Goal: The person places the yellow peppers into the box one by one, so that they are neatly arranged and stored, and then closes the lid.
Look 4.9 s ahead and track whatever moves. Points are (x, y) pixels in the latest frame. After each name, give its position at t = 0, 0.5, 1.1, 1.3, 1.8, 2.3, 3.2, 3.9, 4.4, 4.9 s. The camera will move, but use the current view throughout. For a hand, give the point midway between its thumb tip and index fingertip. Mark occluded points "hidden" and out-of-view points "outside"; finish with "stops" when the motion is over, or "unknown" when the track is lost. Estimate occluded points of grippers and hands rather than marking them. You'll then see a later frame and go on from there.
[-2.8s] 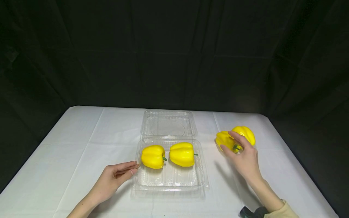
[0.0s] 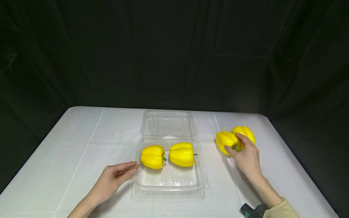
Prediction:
yellow bell pepper: (227, 143) (226, 143) (226, 143) (225, 143) (225, 144) (224, 143) (222, 142) (220, 142) (217, 142) (213, 142)
right hand: (235, 139) (235, 139) (234, 139) (234, 139) (233, 140) (233, 139) (231, 138) (229, 137) (227, 138) (222, 138)

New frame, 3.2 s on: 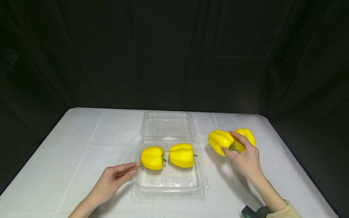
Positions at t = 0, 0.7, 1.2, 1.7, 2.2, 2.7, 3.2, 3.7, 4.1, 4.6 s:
yellow bell pepper: (221, 143) (219, 143) (217, 143) (212, 143) (207, 145) (201, 147) (194, 150) (188, 153) (183, 155) (175, 159)
right hand: (230, 139) (229, 138) (226, 139) (222, 139) (216, 140) (211, 142) (205, 145) (200, 148) (194, 150) (186, 154)

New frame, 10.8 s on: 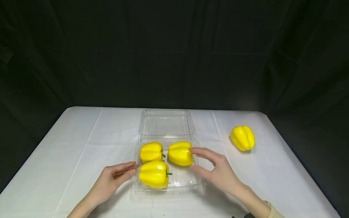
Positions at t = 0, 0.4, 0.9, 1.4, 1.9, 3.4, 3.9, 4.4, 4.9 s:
right hand: (196, 156) (201, 151) (209, 144) (220, 136) (230, 132) (247, 129) (247, 128) (247, 130) (245, 131)

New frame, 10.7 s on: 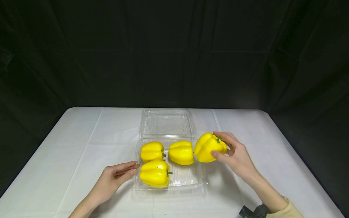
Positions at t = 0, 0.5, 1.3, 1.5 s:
yellow bell pepper: (210, 148) (205, 153) (196, 161) (194, 162)
right hand: (216, 140) (210, 145) (203, 153) (201, 155)

